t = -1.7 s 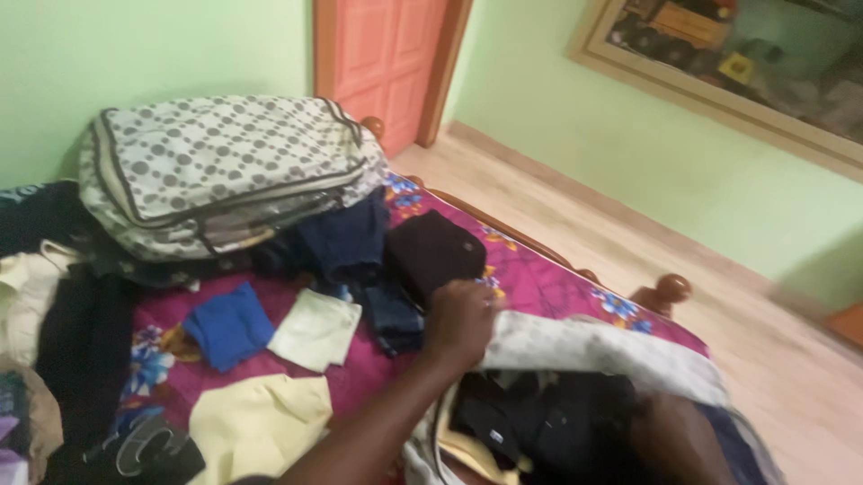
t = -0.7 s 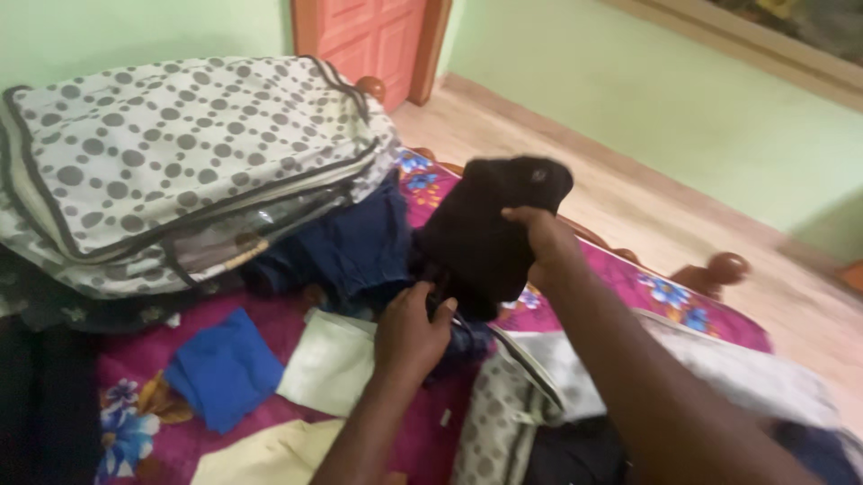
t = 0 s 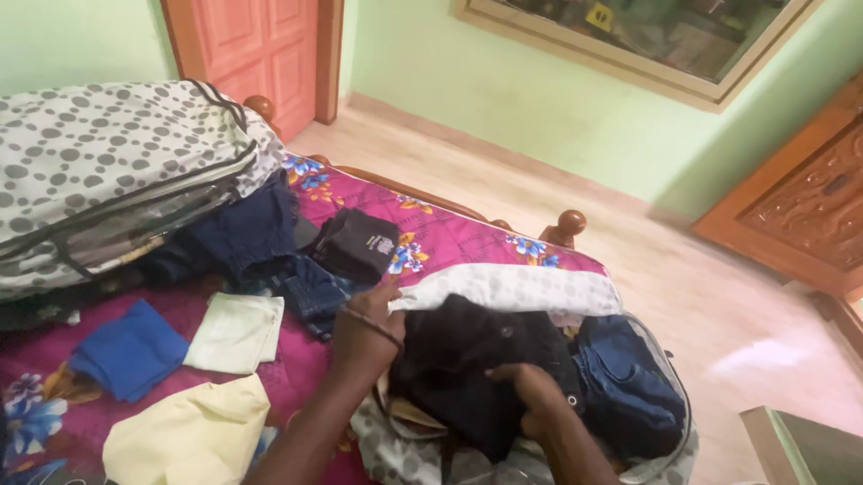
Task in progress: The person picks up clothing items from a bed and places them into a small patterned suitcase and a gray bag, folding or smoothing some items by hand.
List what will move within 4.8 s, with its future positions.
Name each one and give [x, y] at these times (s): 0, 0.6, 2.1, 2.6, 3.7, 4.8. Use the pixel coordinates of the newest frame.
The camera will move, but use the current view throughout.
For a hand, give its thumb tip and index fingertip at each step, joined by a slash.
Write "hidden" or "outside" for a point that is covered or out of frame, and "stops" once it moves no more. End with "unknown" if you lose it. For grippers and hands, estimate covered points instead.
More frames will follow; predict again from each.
black folded garment with button: [458, 370] [442, 356] [425, 366] stops
black folded jeans with white printed logo: [357, 245] [357, 245] [357, 245] [361, 237] [473, 345] [533, 376]
gray polka-dot bag with white-lined flap: [526, 377] [510, 360] [468, 322] [470, 319] [500, 375] [519, 369]
left hand: [397, 306]/[397, 291] [395, 297]/[391, 285] [367, 317]/[370, 312] [377, 328]/[371, 326] [452, 260]/[449, 250] [390, 343]/[377, 324]
right hand: [495, 372]/[485, 370] [457, 342]/[483, 322] [350, 224]/[354, 231] [354, 222]/[353, 224] [510, 351]/[511, 342] [462, 359]/[465, 337]

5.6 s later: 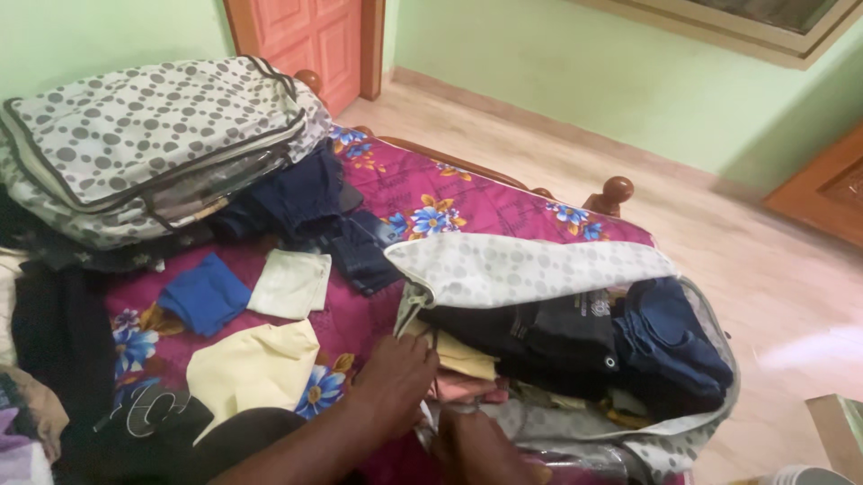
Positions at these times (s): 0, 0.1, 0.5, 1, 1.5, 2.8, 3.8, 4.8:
small dark denim shorts: [361, 252] [361, 252] [361, 252] [361, 252] [361, 252] [347, 245] [459, 402] hidden
gray polka-dot bag with white-lined flap: [560, 350] [562, 359] [554, 350] [552, 358] [565, 355] [532, 289] [559, 353] [549, 310]
left hand: [418, 407]/[425, 368] [411, 405]/[420, 366] [393, 386]/[415, 345] [405, 418]/[404, 413] [408, 424]/[427, 411] [335, 279]/[330, 268] outside/[536, 469] [289, 201]/[232, 193]
right hand: [430, 440]/[446, 432] [425, 433]/[441, 441] [414, 344]/[397, 347] [498, 334]/[497, 331] [427, 404]/[421, 330] [343, 252]/[358, 244] [476, 435]/[460, 416] [302, 176]/[320, 171]

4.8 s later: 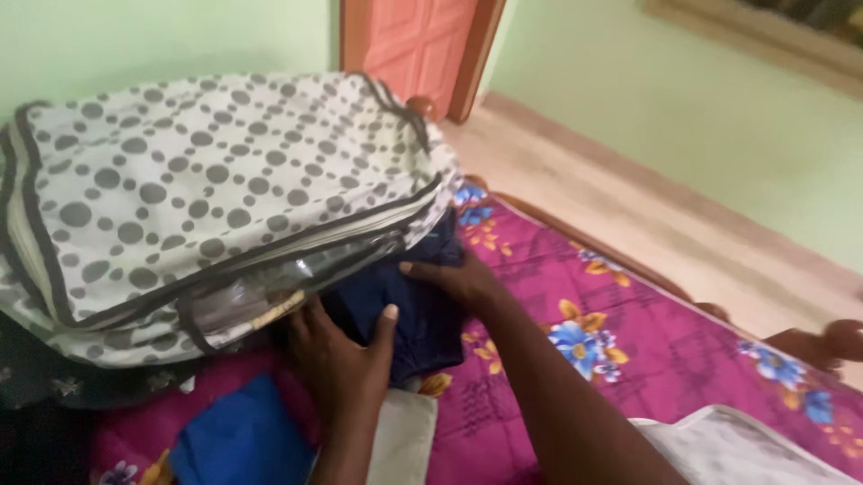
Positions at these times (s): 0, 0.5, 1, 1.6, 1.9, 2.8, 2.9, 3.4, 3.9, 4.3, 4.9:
navy shorts with green logo: [398, 307] [415, 369] [441, 460] outside outside outside outside outside outside outside outside
left hand: [395, 312]/[313, 287] [391, 433]/[336, 378] outside outside unknown
right hand: [414, 266]/[434, 253] [443, 388]/[470, 363] outside outside outside outside outside outside outside outside outside

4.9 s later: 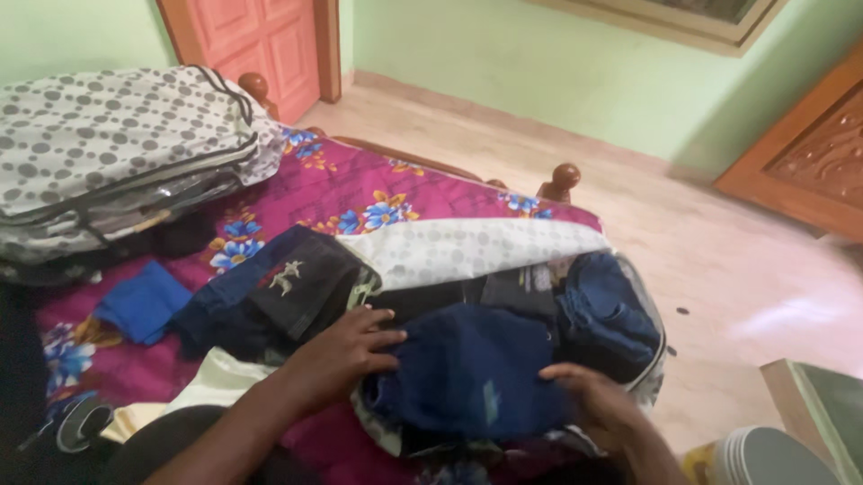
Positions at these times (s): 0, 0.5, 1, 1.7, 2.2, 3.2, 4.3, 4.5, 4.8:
navy shorts with green logo: [469, 370] [461, 379] [424, 382] [495, 341] [492, 322] [469, 379] stops
black folded jeans with embroidered emblem: [303, 283] [303, 283] [303, 283] [303, 283] [303, 283] [303, 283] [342, 246] [407, 343] [410, 367]
gray polka-dot bag with white-lined flap: [506, 330] [506, 330] [506, 330] [495, 334] [488, 337] [491, 335] [491, 335] [498, 330] [505, 337]
left hand: [371, 362]/[396, 358] [359, 380]/[390, 368] [401, 378]/[425, 362] [504, 448]/[475, 410] [495, 455]/[478, 426] [425, 327]/[405, 333] [279, 234]/[284, 255] [363, 305]/[346, 288] [340, 301]/[336, 300]
right hand: [553, 368]/[539, 369] [511, 361]/[503, 354] [433, 376]/[427, 347] [523, 365]/[510, 327] [527, 351]/[513, 326] [490, 350]/[510, 346] [382, 251]/[382, 244] [442, 356]/[448, 336] [443, 371]/[448, 356]

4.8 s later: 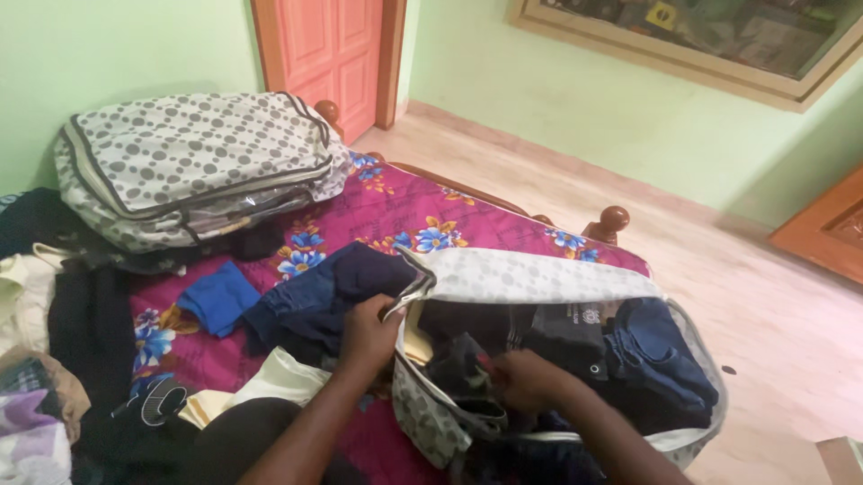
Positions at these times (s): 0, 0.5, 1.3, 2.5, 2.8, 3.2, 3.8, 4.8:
black folded jeans with embroidered emblem: [465, 380] [423, 358] hidden [450, 354] [450, 354] hidden hidden hidden
dark navy folded garment: [367, 276] [367, 276] [372, 260] [569, 265] [477, 289] [480, 351] [480, 359] [480, 359]
folded blue jeans: [297, 299] [297, 299] [287, 302] [289, 278] [289, 278] [289, 278] [287, 281] [517, 318]
gray polka-dot bag with white-lined flap: [556, 364] [541, 345] [523, 297] [536, 350] [550, 335] [543, 339] [543, 355] [543, 355]
left hand: [404, 309]/[399, 308] [402, 287]/[389, 308] [339, 278]/[302, 269] [441, 262]/[442, 260] [445, 248]/[445, 239] [436, 291]/[436, 283] [317, 296]/[308, 286] [472, 339]/[446, 311]
right hand: [492, 389]/[497, 376] [414, 366]/[430, 350] [347, 283]/[405, 253] [624, 248]/[617, 239] [463, 316]/[493, 272] [443, 294]/[451, 267] [376, 310]/[397, 315] [562, 297]/[559, 301]

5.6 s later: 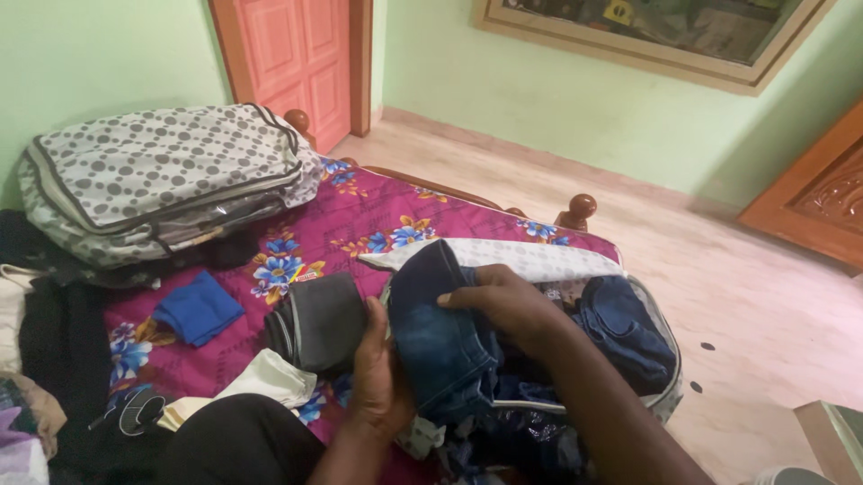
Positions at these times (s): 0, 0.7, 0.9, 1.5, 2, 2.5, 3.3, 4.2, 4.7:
folded blue jeans: [442, 334] [493, 338] [544, 324] [465, 290] [441, 314] [424, 306] stops
folded gray trousers: [318, 323] [318, 323] [318, 323] [318, 323] [318, 323] [325, 304] [517, 327] [538, 311] hidden
gray polka-dot bag with white-lined flap: [533, 353] [533, 353] [523, 350] [522, 330] [526, 324] [533, 332] [533, 332] [528, 335] [475, 283]
left hand: [369, 300]/[438, 300] [469, 308]/[468, 323] [461, 284]/[449, 300] [458, 259]/[426, 248] [383, 277]/[367, 288] [321, 301]/[302, 288] [497, 322]/[499, 312] [521, 235]/[516, 236] [488, 353]/[483, 354]
right hand: [445, 302]/[448, 308] [526, 332]/[508, 330] [574, 311]/[558, 309] [484, 298]/[494, 279] [425, 283]/[440, 269] [434, 290]/[451, 284] [522, 319]/[513, 308] [503, 348]/[510, 323] [432, 294]/[445, 266]

